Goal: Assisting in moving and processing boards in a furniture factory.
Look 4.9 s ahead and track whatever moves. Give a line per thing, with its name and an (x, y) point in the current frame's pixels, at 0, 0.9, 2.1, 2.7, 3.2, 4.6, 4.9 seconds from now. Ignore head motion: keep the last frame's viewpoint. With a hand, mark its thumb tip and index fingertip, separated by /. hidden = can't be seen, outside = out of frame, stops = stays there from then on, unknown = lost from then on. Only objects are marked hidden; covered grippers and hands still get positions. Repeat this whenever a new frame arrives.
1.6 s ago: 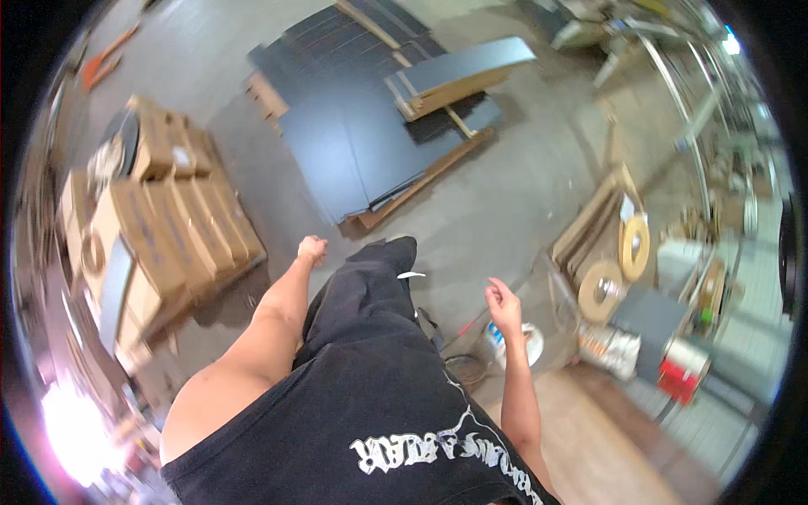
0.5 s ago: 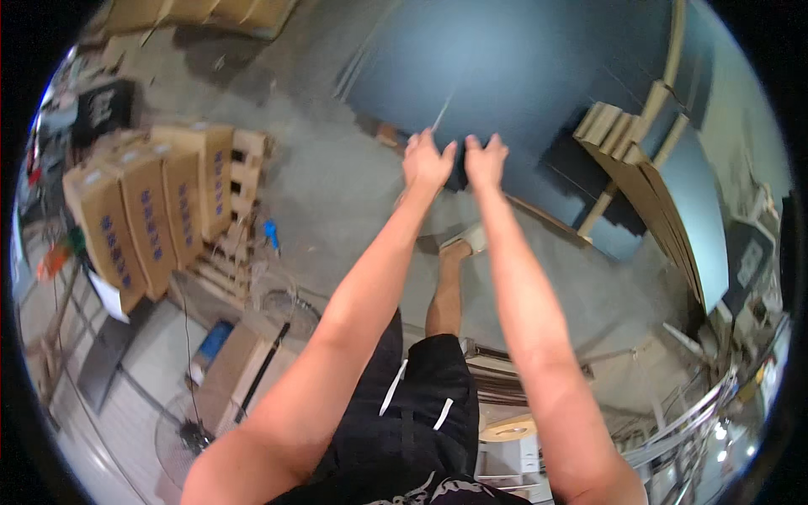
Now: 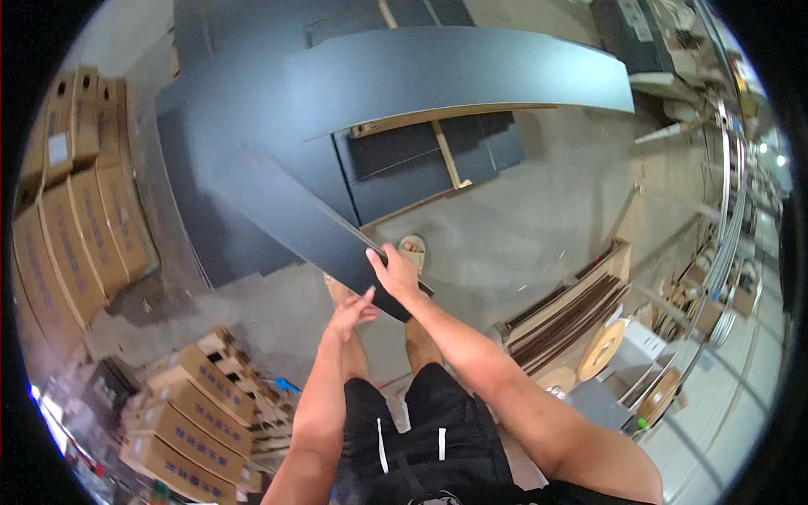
narrow dark gray board: (316, 227) (471, 63) (347, 89) stops
large dark gray panel: (225, 208) (225, 208) (263, 156) (263, 171) (203, 220) (766, 185) (758, 148)
left hand: (368, 287)/(371, 298) (362, 107)/(379, 133) (221, 251)/(218, 262) (197, 244)/(206, 260) (142, 311)/(167, 325) unknown
right hand: (371, 252)/(383, 253) (588, 42)/(583, 30) (363, 204)/(377, 187) (348, 229)/(363, 210) (270, 336)/(276, 299) (763, 302)/(759, 262) (763, 214)/(759, 197)

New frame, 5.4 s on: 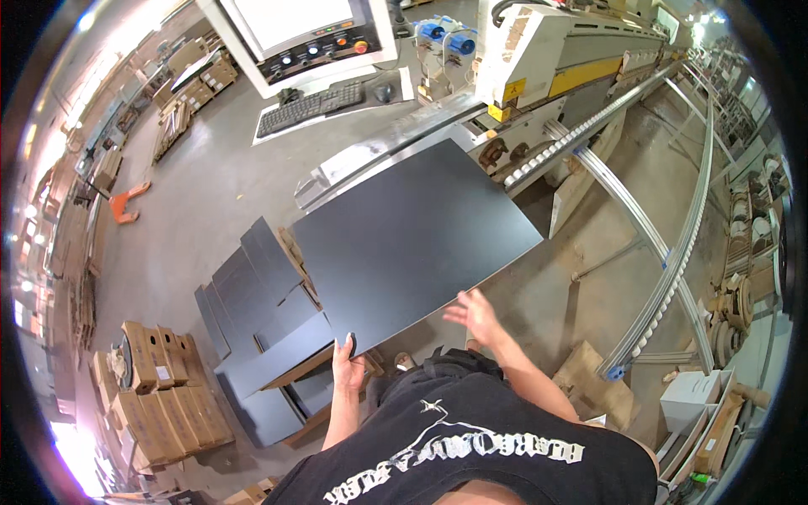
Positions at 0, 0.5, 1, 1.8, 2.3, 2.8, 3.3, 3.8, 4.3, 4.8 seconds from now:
large dark gray panel: (407, 240) (421, 209) (427, 205) (494, 163) (515, 149) (516, 146) (532, 129) (557, 126) (586, 123) (586, 123)
left hand: (346, 339)/(344, 329) (358, 301)/(362, 313) (363, 285)/(363, 301) (413, 219)/(409, 238) (423, 211)/(420, 230) (424, 213)/(422, 230) (461, 188)/(458, 206) (497, 157)/(495, 172) (498, 217)/(493, 236) (401, 444)/(405, 444)
right hand: (465, 291)/(458, 294) (468, 264)/(468, 267) (478, 256)/(476, 260) (531, 217)/(545, 219) (539, 207)/(548, 214) (538, 204)/(555, 212) (563, 187)/(577, 196) (580, 162)/(593, 170) (573, 206)/(564, 207) (493, 329)/(494, 330)

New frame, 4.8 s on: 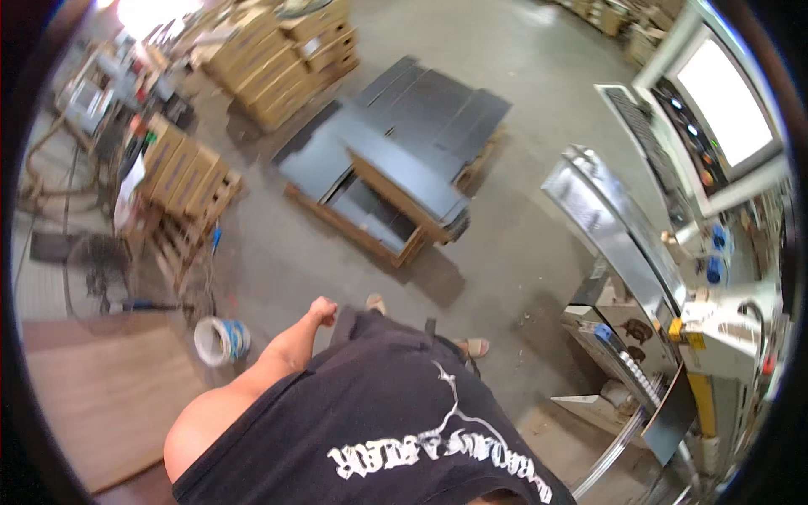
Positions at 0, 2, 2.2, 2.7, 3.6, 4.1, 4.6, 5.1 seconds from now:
large dark gray panel: (316, 151) (323, 140) (320, 136) (287, 104) (335, 62) (416, 223) (510, 265) (573, 278)
left hand: (332, 308)/(334, 312) (297, 149)/(291, 156) (293, 144)/(287, 153) (253, 132)/(252, 146) (214, 65)/(243, 53) (331, 86)/(342, 98) (421, 155)/(398, 170) (472, 202)/(464, 215)
right hand: (476, 371)/(474, 372) (325, 204)/(339, 212) (318, 203)/(331, 209) (269, 154)/(271, 158) (218, 214)/(253, 212) (359, 360)/(390, 358) (520, 371)/(525, 366) (597, 377)/(598, 379)

